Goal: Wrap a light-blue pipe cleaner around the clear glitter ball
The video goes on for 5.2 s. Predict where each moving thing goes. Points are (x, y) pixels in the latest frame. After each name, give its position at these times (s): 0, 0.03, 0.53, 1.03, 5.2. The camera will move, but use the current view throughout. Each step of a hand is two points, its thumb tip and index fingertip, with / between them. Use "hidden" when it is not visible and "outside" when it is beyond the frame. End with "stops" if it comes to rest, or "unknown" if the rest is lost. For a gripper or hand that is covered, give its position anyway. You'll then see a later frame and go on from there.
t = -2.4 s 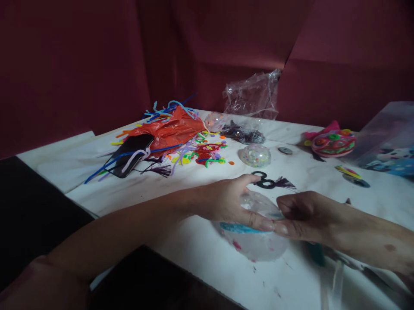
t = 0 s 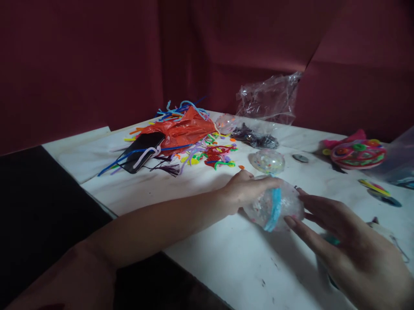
clear glitter ball with light-blue pipe cleaner band: (273, 205) (273, 205) (273, 205) (270, 201) (291, 215)
left hand: (291, 182)/(267, 184) (291, 182)/(267, 184) (290, 183)/(262, 183) (282, 178)/(262, 179) (305, 239)/(286, 175)
right hand: (286, 216)/(298, 212) (287, 216)/(298, 212) (296, 218)/(294, 197) (291, 219)/(295, 212) (297, 213)/(285, 187)

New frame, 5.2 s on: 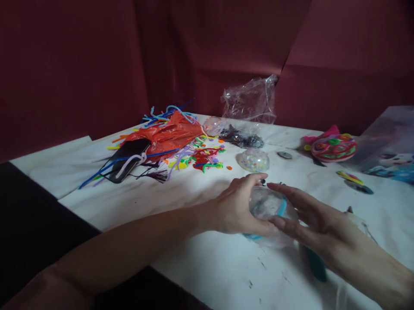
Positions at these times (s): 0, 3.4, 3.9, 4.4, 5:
clear glitter ball with light-blue pipe cleaner band: (270, 215) hidden hidden (305, 199) (290, 202)
left hand: (283, 238)/(265, 175) (242, 169)/(242, 180) (238, 177)/(246, 177) (243, 174)/(248, 183) (238, 169)/(238, 179)

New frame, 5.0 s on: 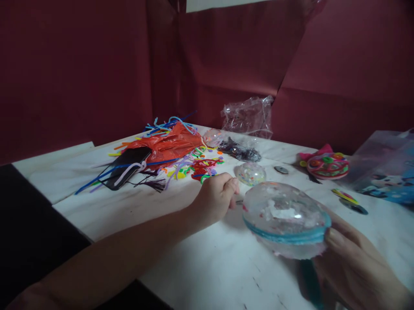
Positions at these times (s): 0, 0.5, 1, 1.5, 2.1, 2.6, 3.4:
clear glitter ball with light-blue pipe cleaner band: (286, 220) (283, 219) (275, 222) (277, 221) (291, 217) (290, 214) (272, 224)
left hand: (235, 183)/(236, 193) (245, 185)/(238, 195) (260, 207)/(261, 208) (258, 205)/(257, 213) (229, 194)/(233, 200) (244, 193)/(249, 191) (281, 234)/(271, 191)
right hand: (313, 222)/(293, 197) (308, 222)/(294, 194) (293, 221)/(283, 196) (298, 214)/(282, 199) (323, 209)/(306, 212) (323, 210)/(303, 209) (290, 216)/(281, 204)

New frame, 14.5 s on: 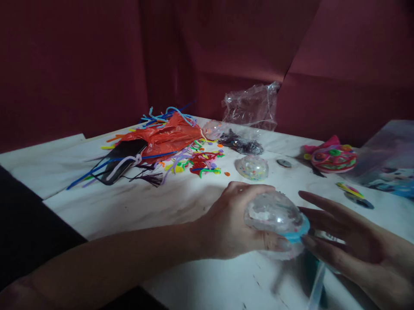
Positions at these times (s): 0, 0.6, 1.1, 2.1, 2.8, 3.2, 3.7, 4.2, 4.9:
clear glitter ball with light-blue pipe cleaner band: (276, 225) (272, 225) (267, 227) stops
left hand: (299, 258)/(278, 192) (290, 261)/(263, 185) (275, 257)/(266, 197) (277, 253)/(265, 199) (277, 255)/(265, 199) (274, 254)/(265, 199) (277, 253)/(266, 196) (272, 251)/(263, 195) (280, 241)/(265, 195)
right hand: (295, 219)/(301, 202) (296, 242)/(299, 201) (293, 236)/(284, 199) (266, 218)/(284, 196) (270, 222)/(278, 194) (279, 229)/(274, 196) (281, 226)/(273, 195) (277, 227)/(289, 203) (277, 225)/(272, 191)

